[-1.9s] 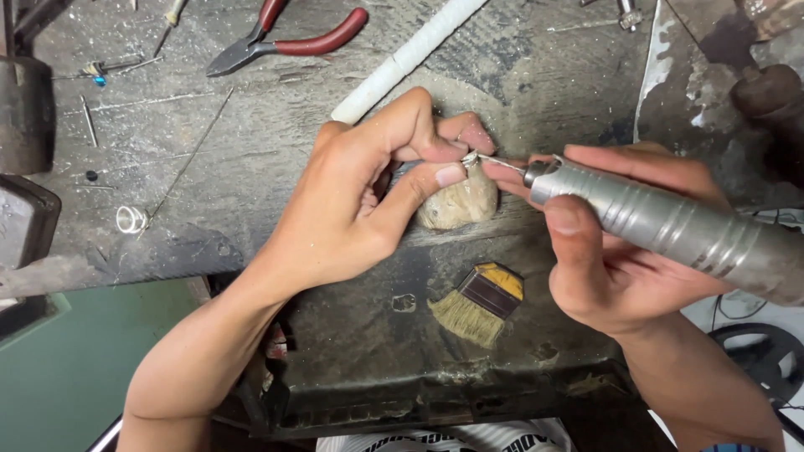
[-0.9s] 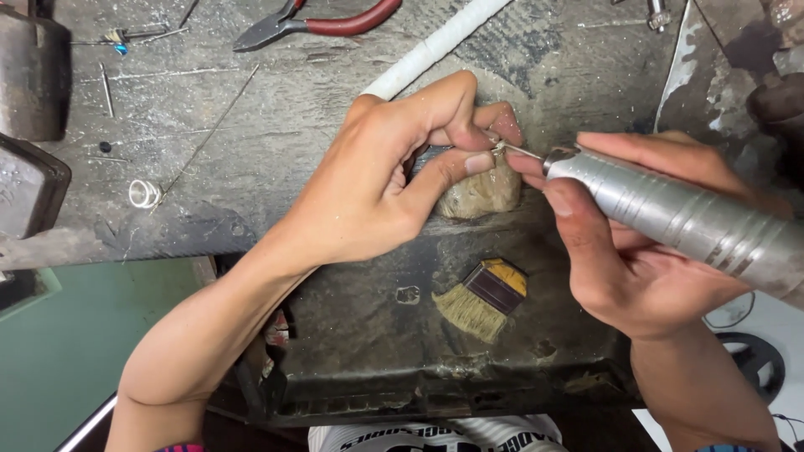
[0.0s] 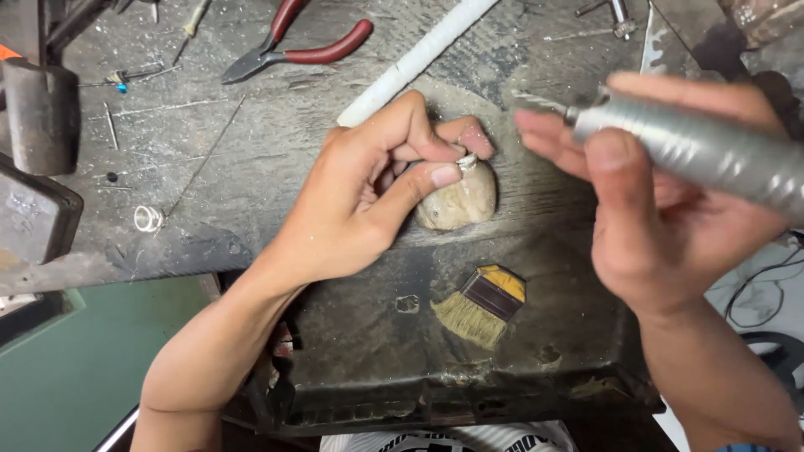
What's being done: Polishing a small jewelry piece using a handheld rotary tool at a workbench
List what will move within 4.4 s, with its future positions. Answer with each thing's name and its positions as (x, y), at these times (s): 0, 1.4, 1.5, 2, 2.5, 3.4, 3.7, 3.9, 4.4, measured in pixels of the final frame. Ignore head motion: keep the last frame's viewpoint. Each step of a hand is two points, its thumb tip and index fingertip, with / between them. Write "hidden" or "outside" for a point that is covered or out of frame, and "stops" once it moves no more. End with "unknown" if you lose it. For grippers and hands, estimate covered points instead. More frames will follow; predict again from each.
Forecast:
silver rotary tool handpiece: (697, 148) (639, 226) (636, 228) (640, 226) (639, 218) (645, 221) (640, 221) (639, 221) (633, 230)
right hand: (601, 130)/(627, 85) (544, 214)/(572, 159) (539, 203)/(568, 163) (518, 192)/(551, 155) (522, 185)/(552, 154) (534, 190)/(567, 152) (530, 193)/(561, 156) (529, 198)/(559, 158) (518, 195)/(553, 158)

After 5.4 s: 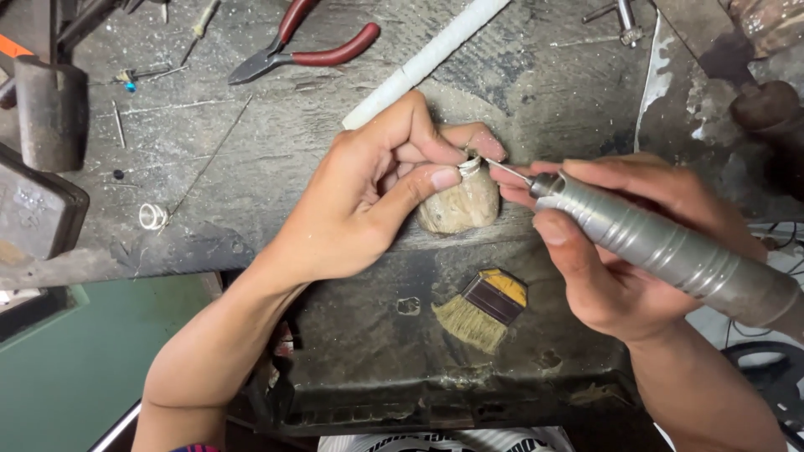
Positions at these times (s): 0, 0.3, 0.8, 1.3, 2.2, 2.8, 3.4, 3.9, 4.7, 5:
small silver ring: (469, 164) (469, 159) (465, 170) (462, 169) (450, 181) (452, 171) (439, 152) (431, 144) stops
silver rotary tool handpiece: (653, 244) (660, 249) (667, 232) (644, 244) (658, 222) (660, 223) (663, 213) (629, 132) (608, 112) (608, 106)
left hand: (457, 171)/(439, 173) (458, 169)/(440, 179) (469, 189)/(427, 166) (473, 191)/(436, 171) (467, 201)/(449, 176) (472, 192)/(437, 125) (447, 178)/(435, 137) (424, 155)/(430, 121) (420, 146)/(430, 127) (417, 144)/(432, 125)
right hand: (538, 205)/(569, 164) (559, 218)/(587, 173) (577, 229)/(606, 178) (524, 284)/(577, 197) (571, 230)/(597, 167) (574, 236)/(597, 169) (588, 211)/(612, 169) (527, 102)/(553, 73) (516, 84)/(543, 55) (519, 77)/(546, 48)

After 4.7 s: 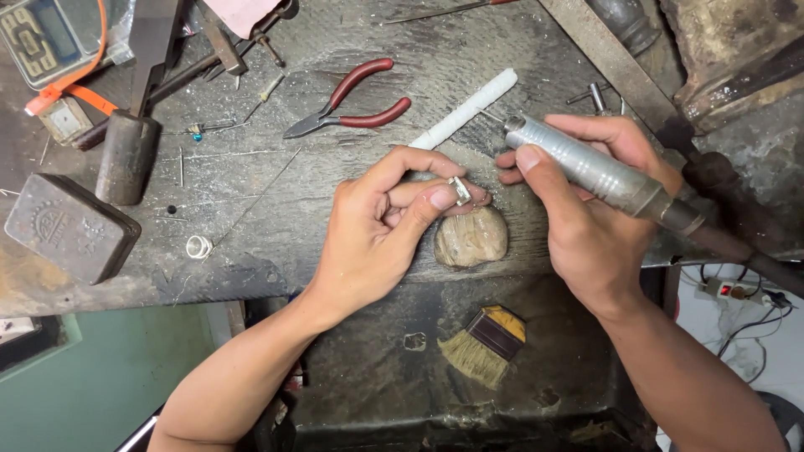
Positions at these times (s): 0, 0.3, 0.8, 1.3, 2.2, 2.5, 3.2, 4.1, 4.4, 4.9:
small silver ring: (459, 191) (458, 189) (461, 190) (458, 189) (477, 207) stops
silver rotary tool handpiece: (593, 169) (593, 166) (641, 234) (641, 224) (641, 235) (640, 236) (636, 244) (627, 250) stops
left hand: (451, 191)/(456, 177) (449, 189)/(457, 176) (447, 186)/(475, 175) (458, 196)/(470, 173) (466, 218)/(478, 206) (468, 219)/(476, 207) (469, 222)/(464, 217) (471, 217)/(435, 220) (471, 214)/(429, 218) (473, 214)/(435, 222)
right hand: (522, 147)/(542, 127) (524, 142)/(544, 122) (588, 224)/(615, 176) (604, 228)/(622, 197) (593, 232)/(610, 198) (588, 229)/(606, 203) (578, 234)/(605, 211) (564, 234)/(592, 207) (572, 239)/(604, 212) (572, 240)/(602, 211)

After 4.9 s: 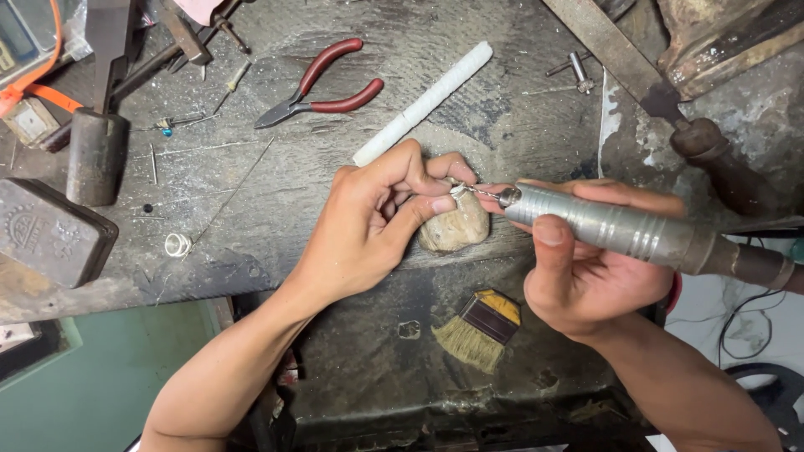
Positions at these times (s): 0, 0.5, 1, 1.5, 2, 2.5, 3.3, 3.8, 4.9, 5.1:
right hand: (551, 217)/(584, 185) (542, 215)/(579, 181) (539, 214)/(569, 188) (534, 217)/(572, 184) (544, 219)/(580, 188) (527, 211)/(581, 186) (521, 214)/(579, 187) (516, 214)/(574, 184) (505, 206)/(564, 176) (510, 209)/(557, 181)

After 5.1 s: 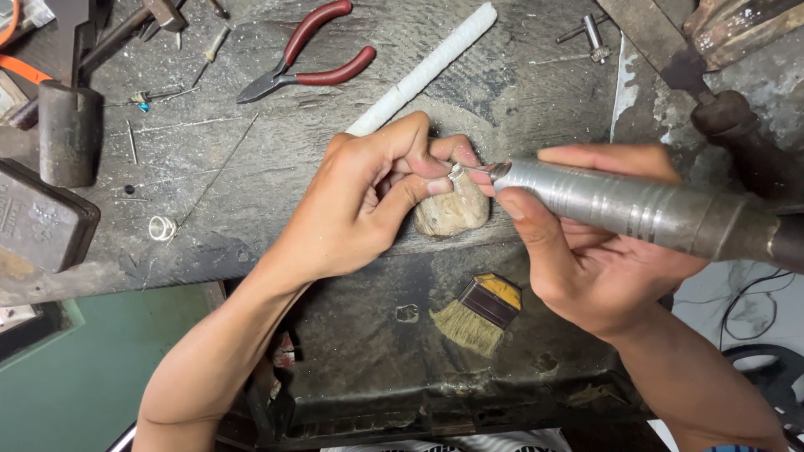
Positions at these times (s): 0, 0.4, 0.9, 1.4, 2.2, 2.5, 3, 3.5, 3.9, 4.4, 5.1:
small silver ring: (455, 171) (456, 172) (450, 160) (452, 158) (451, 156) (450, 156) (449, 157) (445, 157) (454, 169) stops
silver rotary tool handpiece: (616, 203) (642, 201) (645, 222) (624, 225) (617, 223) (621, 221) (635, 92) (612, 73) (641, 214) (624, 223) (612, 220)
left hand: (453, 171)/(413, 187) (448, 176)/(409, 184) (434, 150)/(448, 149) (440, 149)/(461, 140) (439, 151)/(464, 138) (438, 153)/(460, 140) (436, 150)/(461, 144) (439, 161)/(453, 141) (454, 193)/(446, 174) (453, 178)/(446, 175) (446, 170)/(420, 191)
right hand: (513, 192)/(565, 161) (541, 177)/(597, 154) (562, 222)/(600, 173) (540, 232)/(567, 185) (535, 232)/(567, 183) (544, 225)/(572, 179) (554, 85)/(573, 52) (527, 62)/(556, 39) (567, 199)/(602, 170) (543, 209)/(596, 172) (516, 193)/(572, 162)

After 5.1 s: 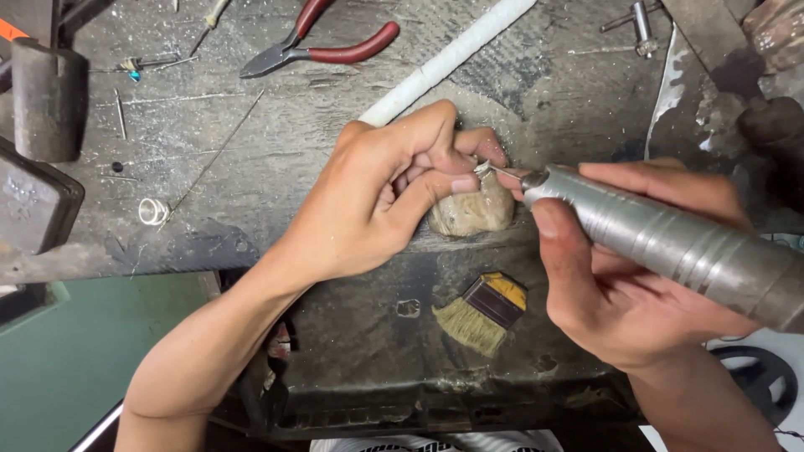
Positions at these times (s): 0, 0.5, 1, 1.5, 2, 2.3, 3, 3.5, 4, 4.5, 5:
silver rotary tool handpiece: (653, 236) (660, 237) (656, 219) (673, 219) (661, 217) (661, 210) (660, 213) (656, 223) (680, 226) (704, 216) (715, 214)
left hand: (473, 170)/(443, 191) (476, 173)/(443, 187) (479, 171)/(442, 189) (476, 169)/(442, 179) (482, 168)/(439, 181) (472, 170)/(441, 183) (478, 170)/(442, 183) (484, 177)/(439, 184) (471, 162)/(461, 167) (468, 138)/(491, 140) (467, 130)/(493, 141)
right hand: (546, 198)/(612, 169) (541, 196)/(620, 172) (543, 181)/(598, 161) (572, 199)/(622, 165) (550, 188)/(601, 160) (538, 182)/(589, 159) (540, 189)/(585, 159) (536, 199)/(586, 169) (588, 204)/(619, 166) (617, 204)/(630, 162) (632, 206)/(655, 154)

